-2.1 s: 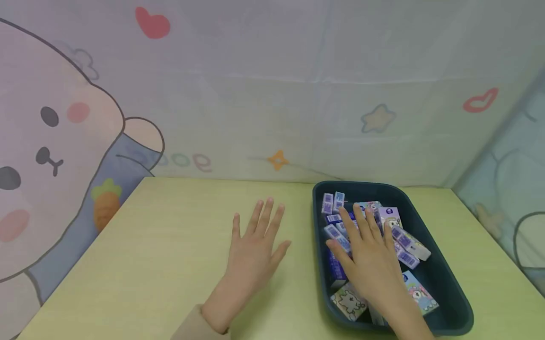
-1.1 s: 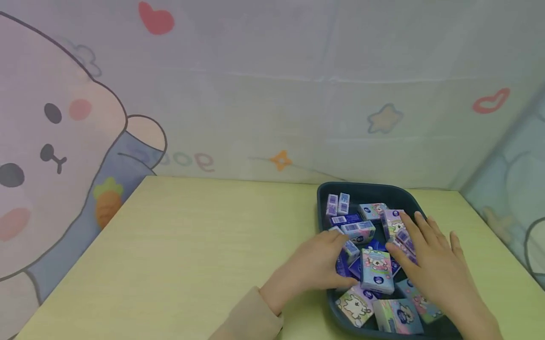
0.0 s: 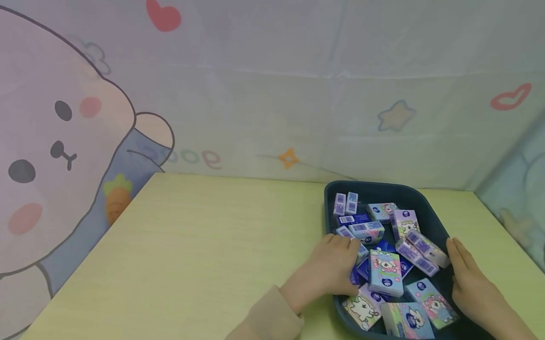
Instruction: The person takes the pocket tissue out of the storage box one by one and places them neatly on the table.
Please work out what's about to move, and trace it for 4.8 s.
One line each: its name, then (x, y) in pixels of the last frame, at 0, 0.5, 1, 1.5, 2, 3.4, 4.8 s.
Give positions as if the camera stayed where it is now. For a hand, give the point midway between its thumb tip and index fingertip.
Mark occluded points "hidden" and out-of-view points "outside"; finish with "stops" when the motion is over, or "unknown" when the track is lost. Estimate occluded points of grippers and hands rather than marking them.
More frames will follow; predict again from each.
dark blue tissue pack: (355, 275) (354, 262) (334, 228) (309, 211) (308, 216) (301, 218) (297, 217)
left hand: (351, 263) (351, 254) (327, 217) (301, 206) (302, 209) (297, 213) (349, 230)

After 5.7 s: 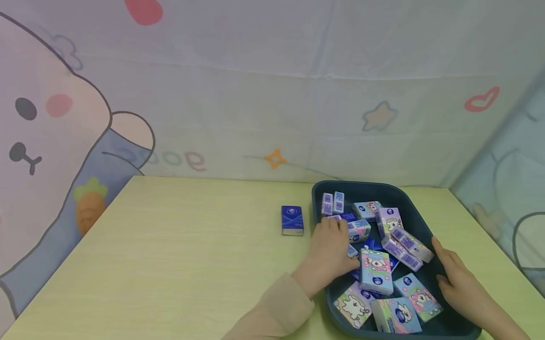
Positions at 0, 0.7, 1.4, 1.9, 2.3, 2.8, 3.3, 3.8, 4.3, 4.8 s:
light blue cartoon tissue pack: (352, 250) (348, 247) (327, 224) (316, 219) (307, 214) (279, 208) (271, 214) (271, 217) stops
left hand: (344, 237) (342, 234) (322, 214) (309, 212) (301, 209) (275, 204) (266, 209) (265, 212) stops

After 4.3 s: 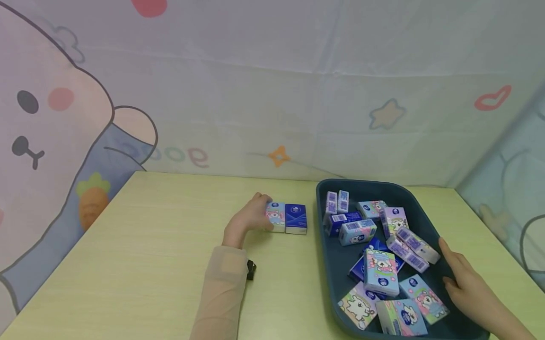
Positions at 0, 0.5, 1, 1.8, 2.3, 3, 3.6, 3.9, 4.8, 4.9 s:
dark blue tissue pack: (343, 220) (343, 220) (343, 220) (343, 220) (343, 220) (343, 220) (351, 218) stops
left hand: (269, 211) (268, 211) (268, 211) (273, 204) (297, 202) (328, 207) (335, 214) (337, 217) (337, 222) (337, 221)

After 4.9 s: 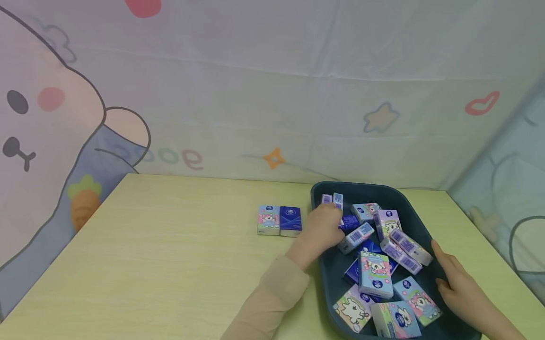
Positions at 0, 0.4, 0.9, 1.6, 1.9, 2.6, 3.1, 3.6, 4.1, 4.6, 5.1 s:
dark blue tissue pack: (348, 223) (344, 214) (327, 204) (284, 194) (271, 198) (250, 204) (247, 211) (247, 216) stops
left hand: (332, 224) (331, 215) (312, 198) (274, 191) (262, 196) (242, 202) (240, 209) (240, 212) stops

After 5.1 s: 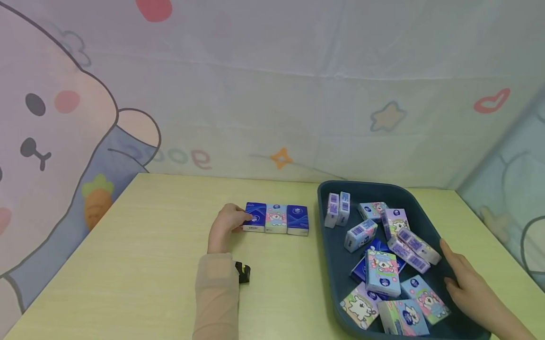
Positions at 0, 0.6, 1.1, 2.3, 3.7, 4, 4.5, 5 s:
left hand: (248, 213) (246, 207) (249, 199) (314, 198) (333, 204) (334, 206) (335, 204) (330, 198)

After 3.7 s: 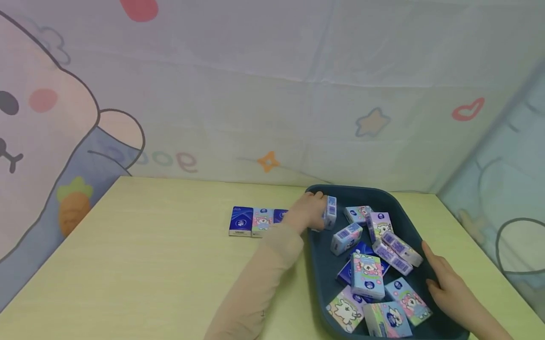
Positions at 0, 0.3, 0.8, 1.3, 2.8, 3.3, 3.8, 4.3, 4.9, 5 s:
purple cartoon tissue pack: (324, 210) (324, 209) (323, 208) (322, 208) (281, 202) (245, 202) (224, 206) (218, 212) (221, 217) (221, 218)
left hand: (320, 207) (321, 209) (322, 207) (317, 201) (277, 200) (242, 200) (222, 203) (217, 208) (219, 213) (219, 213)

